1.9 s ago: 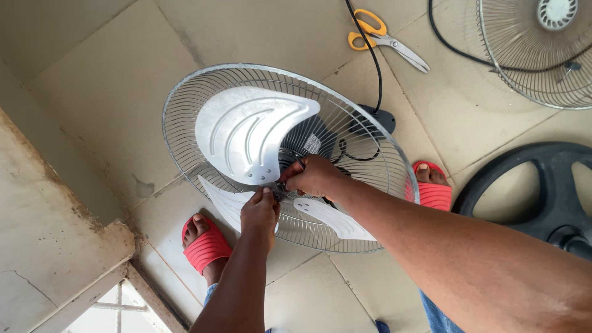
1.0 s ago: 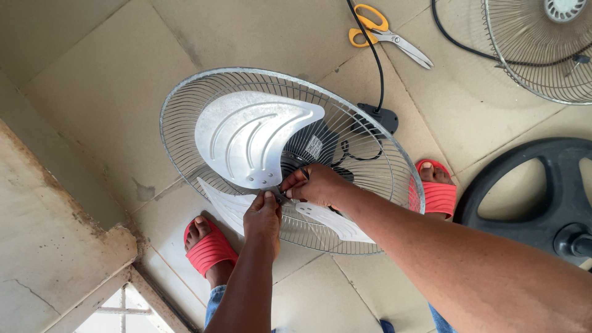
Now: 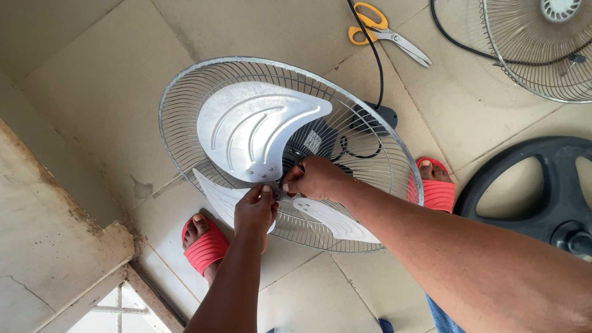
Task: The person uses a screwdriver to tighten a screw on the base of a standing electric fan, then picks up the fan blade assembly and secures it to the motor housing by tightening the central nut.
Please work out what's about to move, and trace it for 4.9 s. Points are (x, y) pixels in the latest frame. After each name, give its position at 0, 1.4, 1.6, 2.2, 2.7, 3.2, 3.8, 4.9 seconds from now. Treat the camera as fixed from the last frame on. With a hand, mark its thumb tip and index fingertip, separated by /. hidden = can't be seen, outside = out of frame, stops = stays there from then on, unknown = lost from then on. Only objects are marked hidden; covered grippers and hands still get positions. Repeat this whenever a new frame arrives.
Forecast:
right hand: (283, 189)/(288, 188) (285, 187)/(292, 189) (286, 188)/(293, 190) (286, 187)/(296, 196) (284, 185)/(292, 191) (284, 186)/(294, 191) (284, 185)/(296, 196) (280, 184)/(293, 191)

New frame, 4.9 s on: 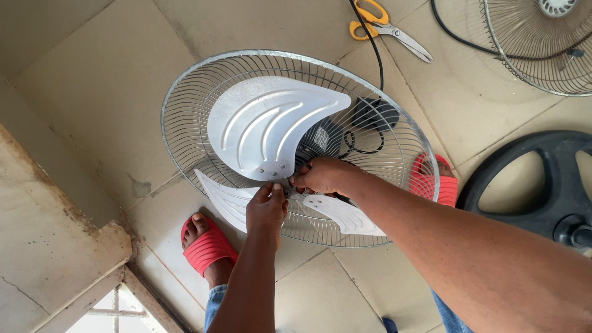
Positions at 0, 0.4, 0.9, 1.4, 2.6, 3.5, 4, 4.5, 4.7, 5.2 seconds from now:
right hand: (289, 182)/(301, 189) (298, 190)/(298, 186) (295, 187)/(294, 183) (296, 187)/(294, 181) (292, 184)/(292, 181) (293, 181)/(302, 184) (296, 181)/(304, 188) (293, 182)/(302, 184) (292, 180)/(305, 181) (292, 178)/(303, 187)

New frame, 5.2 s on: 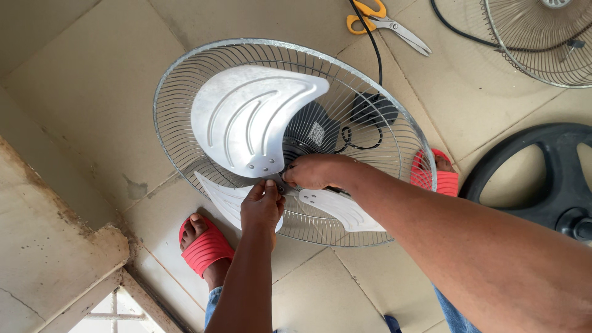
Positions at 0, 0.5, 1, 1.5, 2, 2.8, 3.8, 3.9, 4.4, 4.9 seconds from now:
thin black screwdriver: (316, 172) (315, 172) (321, 176) (322, 173) (321, 175) (317, 174) (320, 177) (321, 179) (318, 180) (325, 185)
left hand: (272, 182)/(276, 181) (272, 181)/(272, 179) (273, 180)/(274, 179) (273, 181)/(273, 180) (271, 181)/(271, 179) (272, 183)/(271, 182) (287, 207)/(284, 186) (283, 195)/(279, 173) (278, 186)/(260, 179) (279, 190)/(264, 184)
right hand: (287, 180)/(297, 189) (289, 184)/(297, 183) (287, 183)/(295, 184) (286, 181)/(295, 183) (285, 183)/(292, 183) stops

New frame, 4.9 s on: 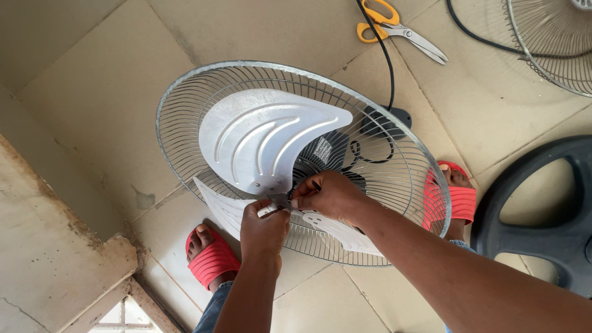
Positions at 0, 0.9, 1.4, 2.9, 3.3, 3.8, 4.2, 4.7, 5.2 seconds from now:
silver three-blade fan propeller: (277, 187) (280, 189) (279, 189) (281, 191) (280, 189) (282, 188) (273, 188) (262, 201) (271, 177)
fan motor with rear wire guard: (309, 162) (310, 165) (311, 166) (312, 168) (312, 167) (306, 161) (296, 166) (266, 190) (278, 172)
thin black screwdriver: (335, 205) (327, 207) (332, 205) (321, 207) (316, 209) (329, 203) (350, 214) (360, 200) (343, 193)
left hand: (288, 211)/(271, 201) (276, 192)/(281, 201) (275, 194)/(280, 201) (277, 194)/(283, 201) (278, 191)/(283, 193) (290, 189)/(279, 194) (279, 190)/(269, 194) (269, 194)/(259, 195) (285, 158)/(271, 167)
right hand: (294, 208)/(296, 203) (297, 208)/(308, 210) (293, 208)/(302, 210) (293, 204)/(298, 201) (293, 201)/(300, 204) (299, 199)/(307, 207) (303, 199)/(308, 202) (321, 173)/(321, 175) (310, 176)/(313, 183)

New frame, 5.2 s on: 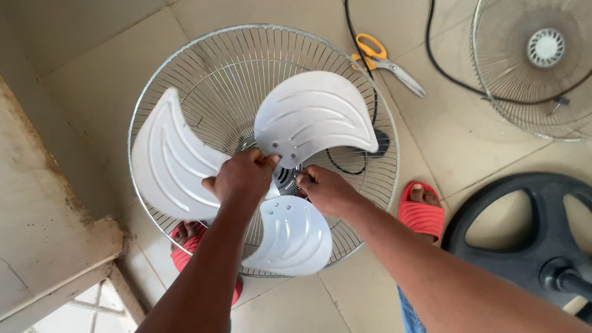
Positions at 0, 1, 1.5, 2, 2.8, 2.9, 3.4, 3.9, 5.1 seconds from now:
silver three-blade fan propeller: (264, 174) outside hidden hidden hidden hidden hidden hidden hidden
thin black screwdriver: (327, 196) (319, 306) hidden hidden hidden hidden hidden hidden hidden
left hand: (277, 158)/(265, 166) outside unknown
right hand: (299, 178)/(302, 186) (118, 211)/(181, 184) unknown

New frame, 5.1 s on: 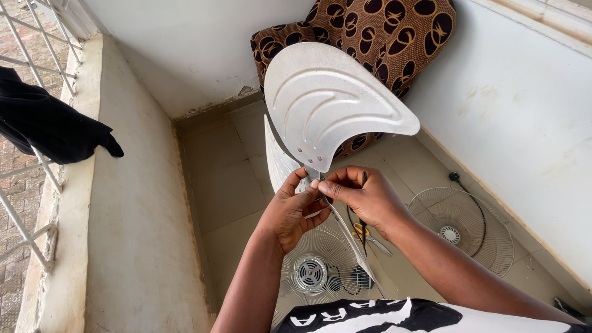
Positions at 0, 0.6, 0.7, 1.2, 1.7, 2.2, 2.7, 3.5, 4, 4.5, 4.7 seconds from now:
thin black screwdriver: (364, 214) (366, 210) (368, 205) (376, 207) (375, 208) (371, 209) (367, 210) (371, 213) stops

